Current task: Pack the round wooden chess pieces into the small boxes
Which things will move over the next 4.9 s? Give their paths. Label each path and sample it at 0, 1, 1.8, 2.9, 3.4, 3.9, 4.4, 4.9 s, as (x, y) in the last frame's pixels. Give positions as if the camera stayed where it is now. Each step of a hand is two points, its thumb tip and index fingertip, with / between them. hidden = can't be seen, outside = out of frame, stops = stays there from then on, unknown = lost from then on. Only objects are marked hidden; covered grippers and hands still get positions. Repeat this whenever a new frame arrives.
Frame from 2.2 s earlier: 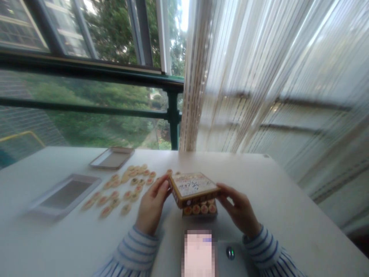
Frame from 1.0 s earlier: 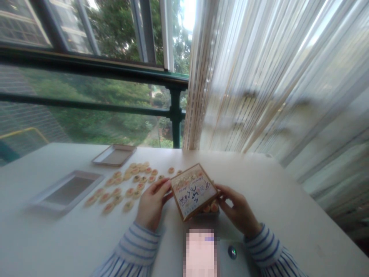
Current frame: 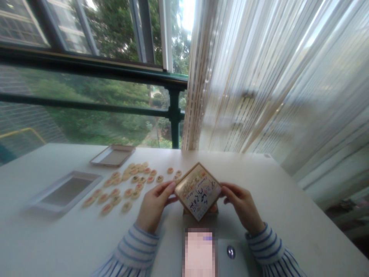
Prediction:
printed chess box lid: (198, 191) (199, 207) (192, 194) (199, 193) (199, 195) (199, 190) (196, 182) (199, 183)
left hand: (175, 186)/(177, 183) (184, 195)/(184, 186) (174, 187)/(172, 179) (177, 186)/(173, 176) (178, 190)/(176, 181) (179, 189)/(178, 183) (176, 185)/(177, 182) (182, 191)/(180, 178)
right hand: (225, 189)/(219, 185) (224, 190)/(219, 185) (218, 197)/(215, 183) (221, 194)/(218, 183) (222, 195)/(219, 185) (225, 192)/(224, 180) (217, 198)/(216, 181) (219, 195)/(218, 180)

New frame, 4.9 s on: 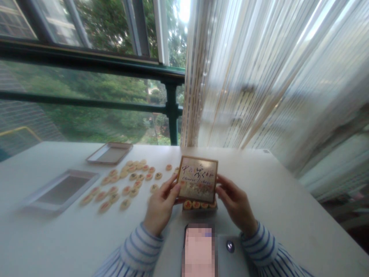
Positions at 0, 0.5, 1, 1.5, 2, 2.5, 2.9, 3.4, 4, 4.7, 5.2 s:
printed chess box lid: (198, 179) (198, 177) (199, 177) (200, 180) (201, 186) (201, 188) (200, 189) (200, 190) stops
left hand: (181, 187)/(178, 175) (188, 200)/(180, 174) (187, 200)/(180, 174) (188, 201)/(183, 178) (189, 207)/(186, 183) (188, 208)/(188, 186) (188, 208)/(187, 188) (188, 210)/(188, 189) (187, 212)/(189, 191) stops
right hand: (218, 191)/(217, 176) (214, 203)/(219, 173) (217, 201)/(219, 175) (217, 203)/(216, 183) (218, 208)/(215, 188) (218, 209)/(214, 190) (217, 209)/(213, 191) (217, 210)/(212, 192) stops

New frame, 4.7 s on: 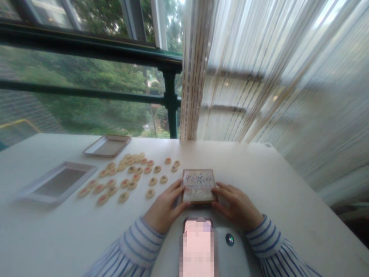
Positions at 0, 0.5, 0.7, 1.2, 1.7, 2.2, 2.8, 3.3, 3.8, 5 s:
left hand: (187, 203)/(189, 186) (187, 204)/(189, 187) (187, 204)/(189, 187) (188, 204)/(189, 188) (190, 195)/(191, 187) (197, 189)/(196, 174) (195, 188)/(196, 175) (192, 184)/(190, 175) (187, 180)/(187, 175) (188, 182)/(186, 174)
right hand: (216, 205)/(212, 190) (216, 204)/(212, 189) (216, 203)/(212, 189) (216, 202)/(213, 185) (215, 202)/(211, 184) (215, 199)/(211, 183) (210, 181)/(207, 172) (213, 186)/(211, 182) stops

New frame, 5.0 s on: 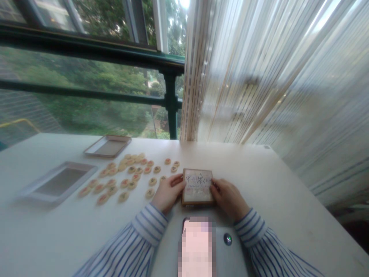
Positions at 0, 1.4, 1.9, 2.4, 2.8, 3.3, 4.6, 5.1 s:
printed chess box lid: (198, 186) (199, 182) (201, 183) (204, 182) (207, 179) (227, 175) (243, 166) (244, 166)
left hand: (188, 183)/(185, 175) (187, 181)/(184, 173) (190, 183)/(186, 175) (193, 182)/(190, 174) (196, 179)/(192, 172) (215, 174)/(211, 169) (236, 166)/(233, 164) (235, 166)/(233, 167)
right hand: (212, 187)/(210, 184) (217, 179)/(214, 177) (217, 180)/(215, 176) (221, 179)/(217, 176) (226, 177)/(221, 173) (244, 173)/(239, 171) (255, 165)/(252, 164) (255, 166)/(253, 164)

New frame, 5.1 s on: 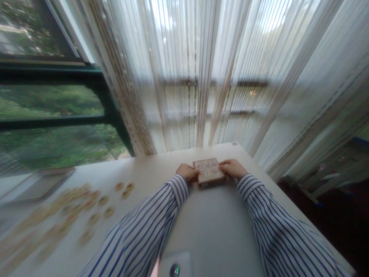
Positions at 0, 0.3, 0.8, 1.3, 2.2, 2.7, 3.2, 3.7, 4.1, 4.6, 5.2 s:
right hand: (219, 169)/(218, 167) (220, 168)/(218, 166) (220, 167)/(220, 164) (215, 181)/(216, 164) (216, 182)/(215, 166) (216, 184)/(215, 167) (217, 183)/(215, 166) (217, 183)/(216, 165) (217, 184)/(216, 166) (215, 183)/(215, 166) (194, 192)/(191, 175)

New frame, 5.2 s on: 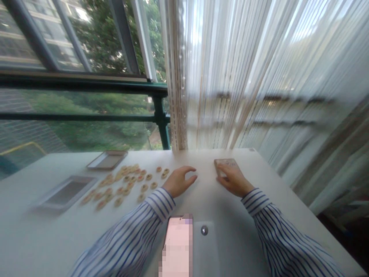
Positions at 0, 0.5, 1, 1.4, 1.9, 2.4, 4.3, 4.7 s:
empty white box tray: (67, 192) (67, 192) (67, 192) (67, 192) (67, 192) (67, 192) (57, 192) (55, 186)
left hand: (196, 176)/(197, 171) (165, 188)/(168, 181) (136, 218)/(136, 205) (123, 236)/(122, 220) (115, 243)/(118, 226) (89, 239)/(92, 224) (25, 204)/(27, 202) (20, 195)/(21, 191)
right hand: (218, 180)/(216, 167) (200, 187)/(197, 177) (188, 198)/(185, 187) (176, 206)/(172, 197) (167, 209)/(166, 205) (144, 201)/(144, 195) (90, 179)/(87, 179) (88, 174)/(87, 175)

